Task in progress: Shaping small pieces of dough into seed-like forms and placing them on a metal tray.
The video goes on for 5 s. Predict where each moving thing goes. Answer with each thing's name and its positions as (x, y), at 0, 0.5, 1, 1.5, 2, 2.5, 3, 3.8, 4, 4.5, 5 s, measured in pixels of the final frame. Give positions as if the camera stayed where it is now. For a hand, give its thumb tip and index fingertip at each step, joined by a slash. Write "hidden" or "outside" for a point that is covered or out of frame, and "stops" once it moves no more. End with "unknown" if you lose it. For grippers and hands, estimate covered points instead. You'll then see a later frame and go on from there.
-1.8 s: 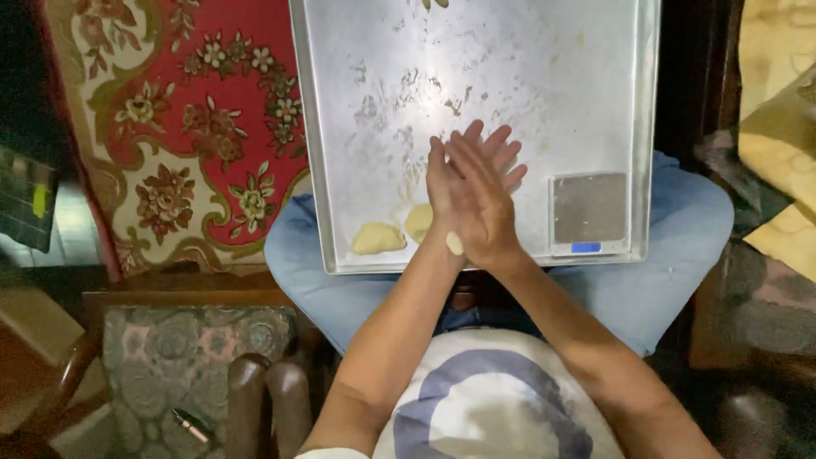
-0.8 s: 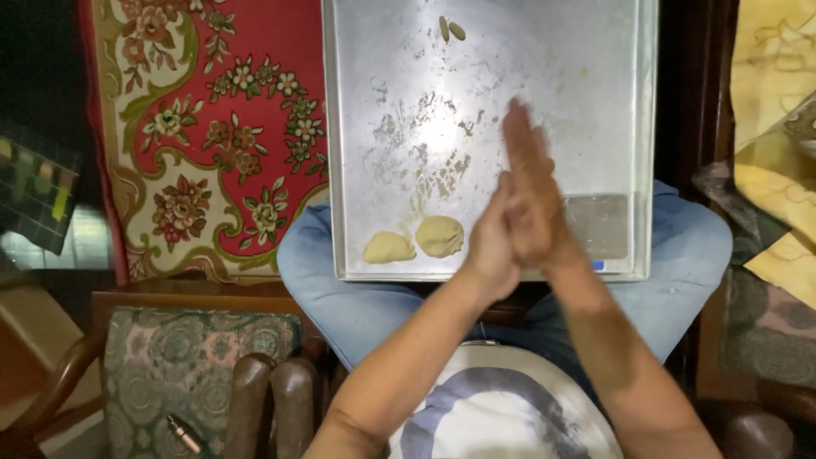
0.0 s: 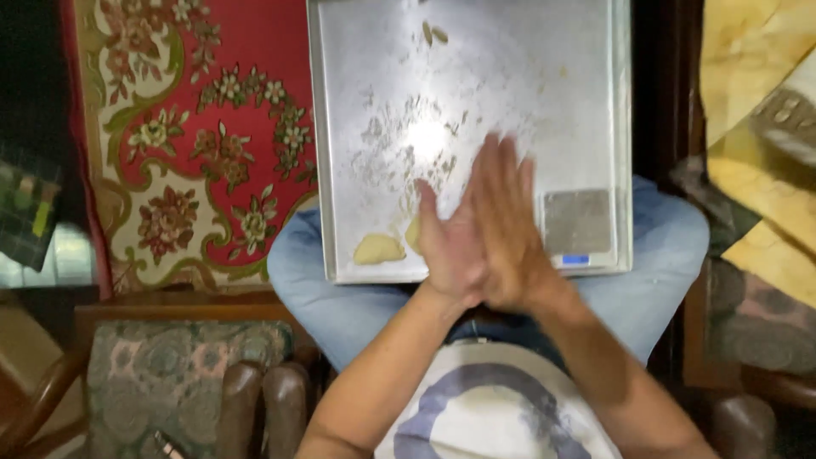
left hand: (419, 178)/(494, 146) (416, 187)/(495, 151) (402, 190)/(481, 143) (431, 201)/(497, 162) (398, 194)/(480, 147) (430, 205)/(514, 175) (439, 274)/(475, 190) (424, 192)/(505, 153) (397, 183)/(476, 134) (425, 193)/(513, 161) (453, 191)/(519, 160)
right hand: (463, 282)/(467, 162) (461, 324)/(459, 181) (458, 329)/(473, 209) (461, 327)/(470, 202) (448, 335)/(464, 214) (457, 301)/(495, 180) (460, 306)/(472, 180) (470, 312)/(481, 179) (455, 333)/(455, 216) (473, 306)/(482, 190) (467, 301)/(483, 185)

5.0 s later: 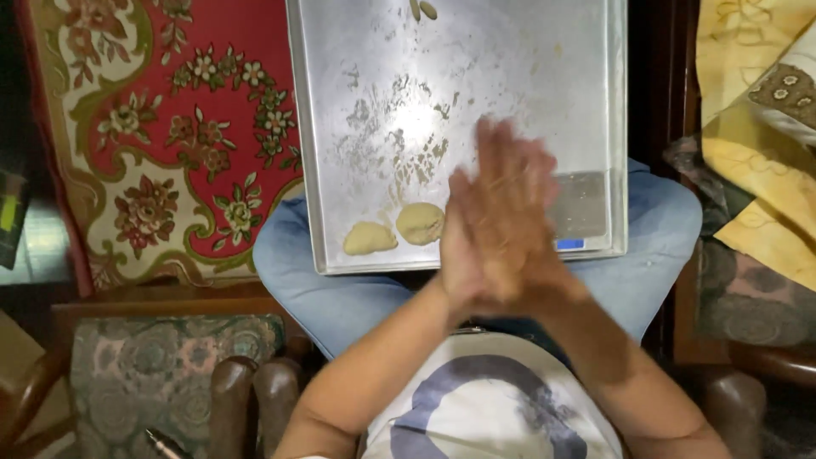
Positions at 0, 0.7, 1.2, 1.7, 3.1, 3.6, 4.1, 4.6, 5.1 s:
left hand: (445, 176)/(514, 139) (440, 175)/(496, 132) (390, 170)/(472, 124) (436, 177)/(500, 141) (440, 163)/(498, 135) (449, 199)/(491, 138) (432, 170)/(500, 144) (417, 179)/(498, 165) (359, 144)/(409, 130)
right hand: (465, 295)/(478, 170) (467, 272)/(471, 167) (458, 259)/(465, 175) (461, 226)/(472, 152) (473, 214)/(478, 147) (423, 321)/(410, 215) (412, 332)/(409, 201) (438, 231)/(451, 153) (576, 195)/(561, 146)

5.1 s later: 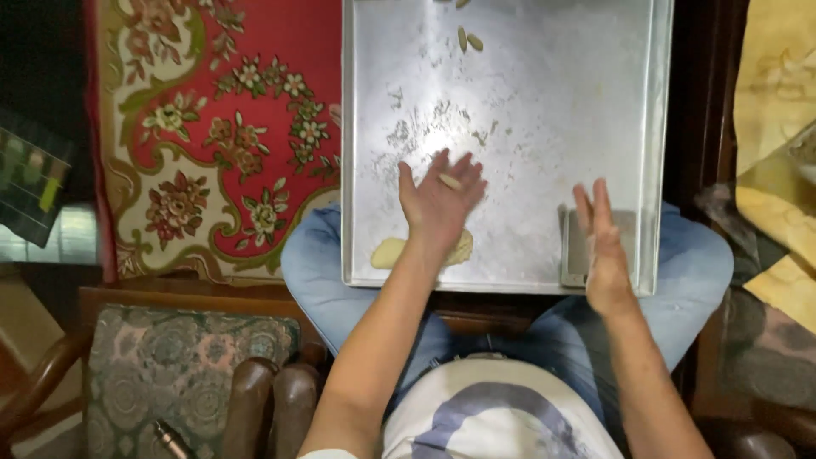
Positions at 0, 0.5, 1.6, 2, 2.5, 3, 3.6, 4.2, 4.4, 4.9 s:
small seed-shaped dough piece: (450, 182) (463, 2) hidden hidden hidden hidden hidden hidden hidden hidden
small pale dough piece: hidden hidden hidden hidden (502, 263) (594, 237) stops
left hand: (400, 160)/(448, 150) (450, 180)/(449, 167) (448, 263)/(458, 228) (448, 261)/(457, 228) (455, 263)/(462, 236) (450, 263)/(458, 239) (451, 264)/(459, 239) stops
right hand: (614, 230)/(601, 181) (495, 250)/(492, 229) (460, 259)/(468, 238) (462, 252)/(470, 244) (501, 266)/(503, 260) (611, 233)/(608, 231) (519, 270)/(518, 268) (496, 263)/(498, 267) (580, 249)/(576, 250) (603, 246)/(597, 228)

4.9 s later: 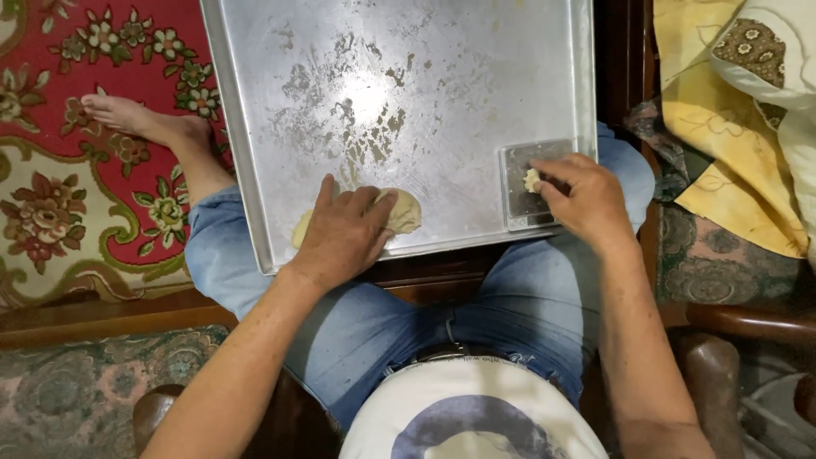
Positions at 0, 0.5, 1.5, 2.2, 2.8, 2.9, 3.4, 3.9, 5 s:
small pale dough piece: (532, 180) (442, 230) (415, 228) (416, 222) (413, 218) (413, 217) (415, 220) (417, 224) (422, 223)
left hand: (389, 232)/(394, 197) (429, 242)/(430, 217) (410, 227)/(413, 212) (406, 222)/(414, 218) (399, 220)/(419, 203) (405, 223)/(414, 204) (404, 225)/(410, 226) (406, 226)/(412, 217) (418, 225)/(417, 207)
right hand: (543, 185)/(535, 166) (457, 232)/(458, 222) (429, 227)/(433, 216) (424, 223)/(426, 216) (432, 219)/(434, 214) (431, 215)/(436, 207) (425, 219)/(424, 215) (431, 227)/(436, 209) (424, 234)/(429, 211)

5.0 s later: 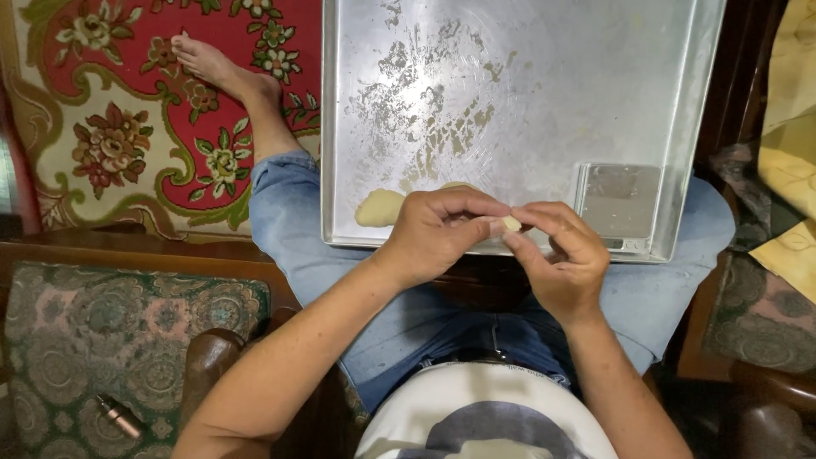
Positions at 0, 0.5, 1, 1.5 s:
right hand: (503, 235)/(515, 214) (526, 233)/(538, 221) (525, 224)/(511, 214) (496, 237)/(507, 220)

